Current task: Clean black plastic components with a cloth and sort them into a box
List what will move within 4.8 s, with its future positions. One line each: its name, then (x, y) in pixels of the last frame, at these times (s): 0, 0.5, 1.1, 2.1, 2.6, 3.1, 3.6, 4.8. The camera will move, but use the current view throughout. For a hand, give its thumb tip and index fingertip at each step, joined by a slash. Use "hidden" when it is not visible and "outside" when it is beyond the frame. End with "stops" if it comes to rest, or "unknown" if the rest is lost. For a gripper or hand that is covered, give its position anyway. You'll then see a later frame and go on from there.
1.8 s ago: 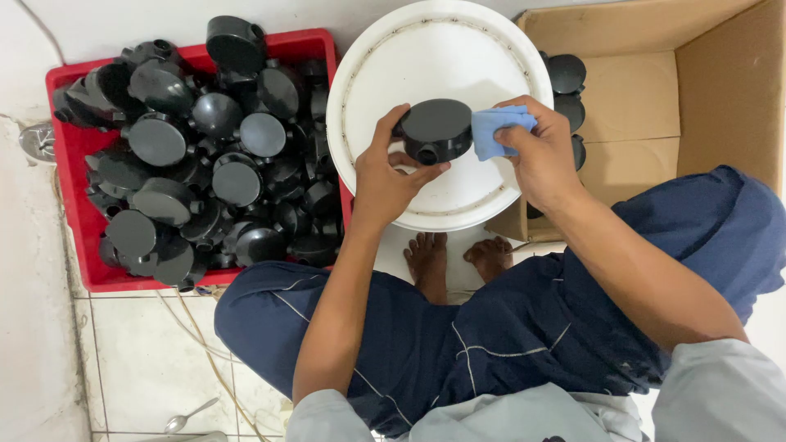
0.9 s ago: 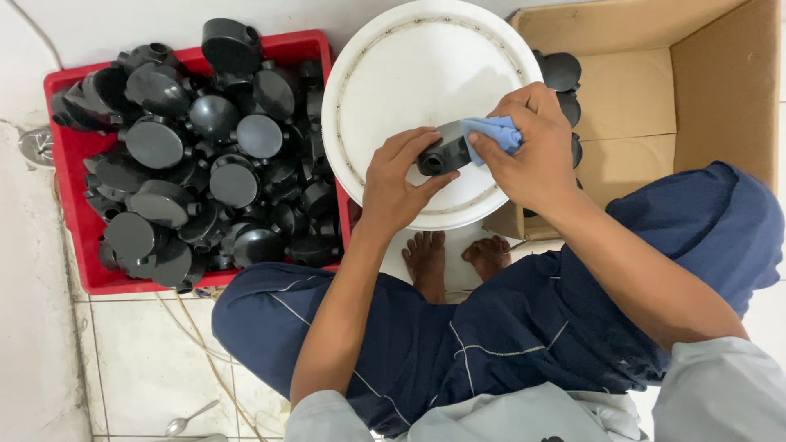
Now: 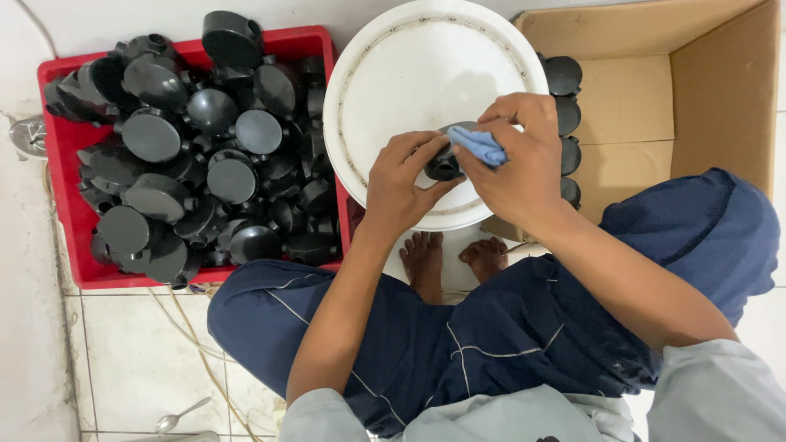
round black plastic junction box: (445, 155) (447, 154) (450, 146) (455, 151) (446, 159) (442, 160) (437, 150) (428, 146)
blue cloth: (478, 145) (487, 141) (504, 139) (494, 127) (498, 150) (469, 193) (474, 183) (483, 173)
left hand: (462, 175)/(450, 139) (462, 175)/(450, 138) (454, 167)/(439, 133) (460, 177)/(428, 148) (456, 175)/(429, 147) (449, 164)/(443, 141) (443, 156)/(450, 135) (441, 157)/(458, 142)
right hand: (460, 140)/(476, 139) (467, 139)/(484, 132) (502, 127)/(480, 128) (480, 134)/(473, 115) (487, 144)/(481, 126) (472, 195)/(457, 181) (484, 184)/(467, 161) (471, 176)/(466, 174)

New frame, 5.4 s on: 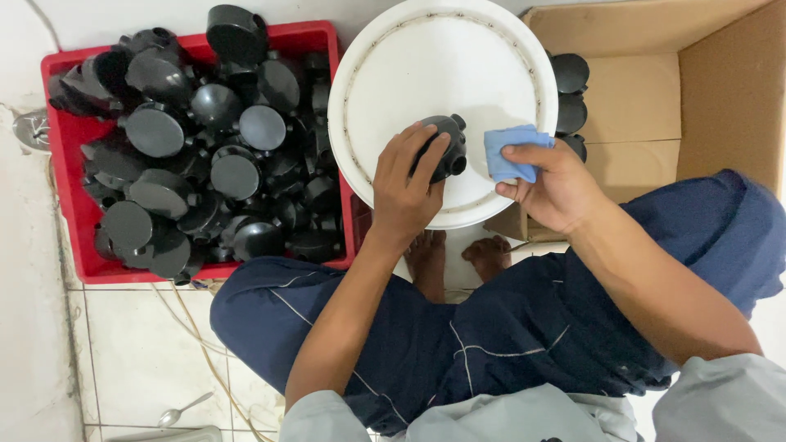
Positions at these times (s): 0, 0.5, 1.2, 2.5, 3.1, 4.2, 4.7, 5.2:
round black plastic junction box: (440, 146) (455, 148) (450, 146) (455, 152) (456, 155) (449, 140) (438, 129) (438, 129)
blue cloth: (515, 152) (520, 163) (507, 165) (516, 161) (514, 165) (517, 137) (492, 171) (483, 186)
left hand: (440, 153)/(450, 135) (450, 161)/(444, 137) (447, 158)/(463, 146) (444, 162)/(444, 131) (440, 160)/(456, 141) (448, 154)/(413, 103) (467, 159)/(473, 147) (477, 169)/(482, 168)
right hand: (507, 151)/(500, 142) (499, 168)/(497, 155) (498, 160)/(497, 164) (516, 152)/(503, 136) (503, 159)/(507, 170) (531, 136)/(516, 114) (492, 172)/(498, 151) (488, 183)/(497, 178)

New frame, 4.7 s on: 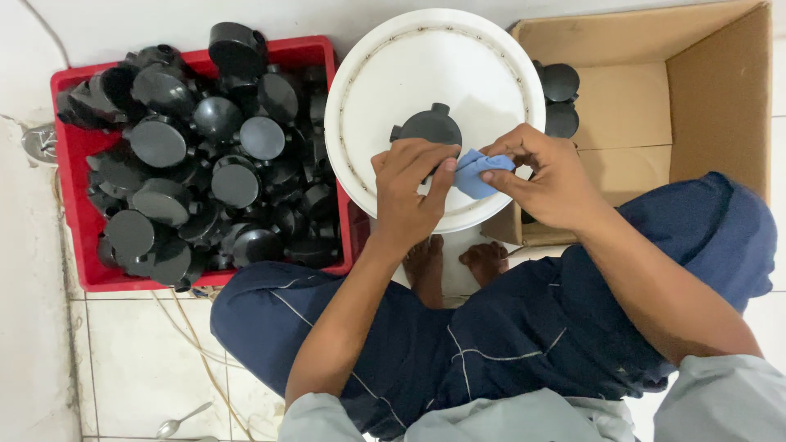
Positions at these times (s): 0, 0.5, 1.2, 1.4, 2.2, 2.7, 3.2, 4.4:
round black plastic junction box: (429, 133) (429, 133) (435, 143) (450, 154) (447, 152) (443, 143) stops
blue cloth: (480, 173) (473, 187) (507, 126) (471, 143) (440, 143) (439, 145) (462, 153) (468, 163)
left hand: (456, 161)/(462, 151) (466, 171)/(471, 170) (456, 175)/(402, 105) (472, 194)/(429, 120) (455, 197)/(426, 125) (450, 185)/(415, 117) (450, 181)/(416, 115) (458, 180)/(416, 113)
right hand: (481, 174)/(486, 154) (477, 185)/(485, 179) (504, 132)/(502, 112) (484, 151)/(469, 140) (457, 171)/(433, 160) (461, 170)/(437, 159) (473, 188)/(456, 171) (482, 182)/(461, 171)

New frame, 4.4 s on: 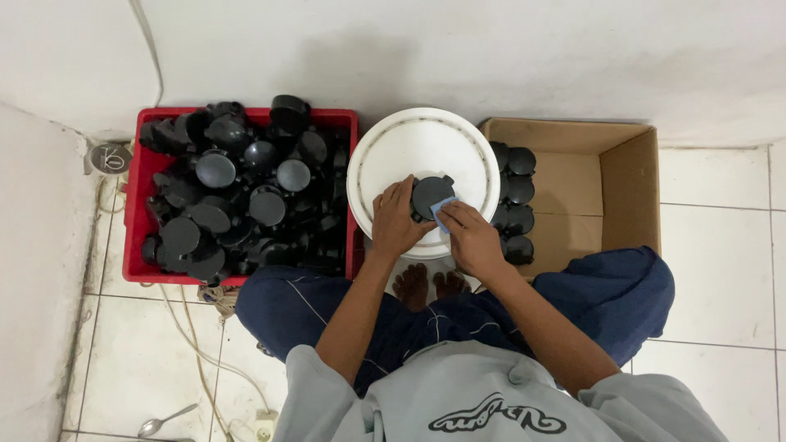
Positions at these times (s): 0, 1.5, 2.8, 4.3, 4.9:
blue cloth: (443, 211) (427, 182) (441, 193) (424, 191) (466, 203)
right hand: (452, 225)/(438, 216) (439, 198)/(426, 186) (443, 211)/(433, 195) (431, 211)/(418, 196) (471, 207)/(467, 191)

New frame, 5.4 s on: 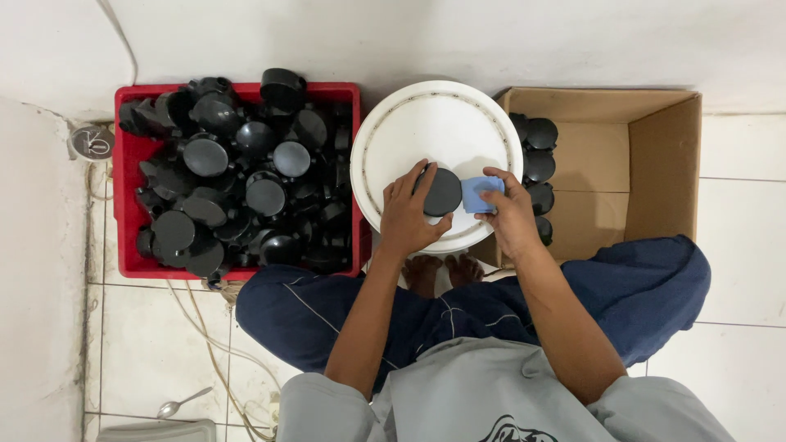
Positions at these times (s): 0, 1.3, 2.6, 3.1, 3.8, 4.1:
left hand: (450, 218)/(436, 165) (449, 221)/(442, 168) (418, 206)/(446, 193) (450, 209)/(445, 197) (451, 207)/(444, 192) (452, 209)/(444, 190)
right hand: (480, 194)/(483, 172) (469, 181)/(481, 167) (483, 204)/(494, 187) (472, 191)/(485, 183) (470, 182)/(483, 174) (472, 189)/(483, 182)

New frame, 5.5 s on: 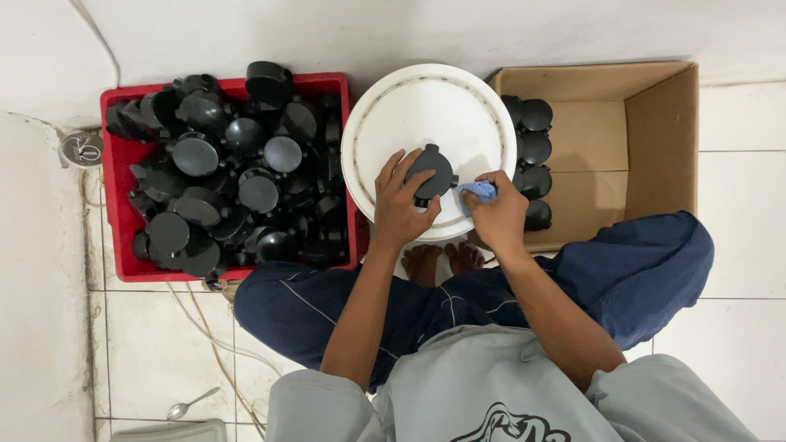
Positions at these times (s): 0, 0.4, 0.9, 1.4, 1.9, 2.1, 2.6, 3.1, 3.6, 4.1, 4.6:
blue cloth: (478, 190) (489, 186) (478, 164) (478, 163) (475, 167) (477, 178) (476, 173) (471, 189) (473, 146) (480, 135) (480, 135)
left hand: (439, 195)/(434, 175) (416, 189)/(436, 179) (445, 193)/(436, 182) (446, 191)/(436, 181) (446, 194)/(435, 181) (446, 194)/(436, 182) (445, 195)/(436, 182) (444, 191)/(433, 179) (453, 207)/(440, 177) (439, 193)/(442, 169) (410, 180)/(421, 178)
right hand: (465, 195)/(478, 184) (479, 183)/(493, 176) (467, 163)/(481, 156) (467, 163)/(480, 157) (465, 168)/(478, 159) (465, 179)/(480, 170) (468, 173)/(482, 165) (460, 190)/(472, 184) (485, 150)/(482, 124) (481, 178)/(465, 158) (452, 184)/(454, 151)

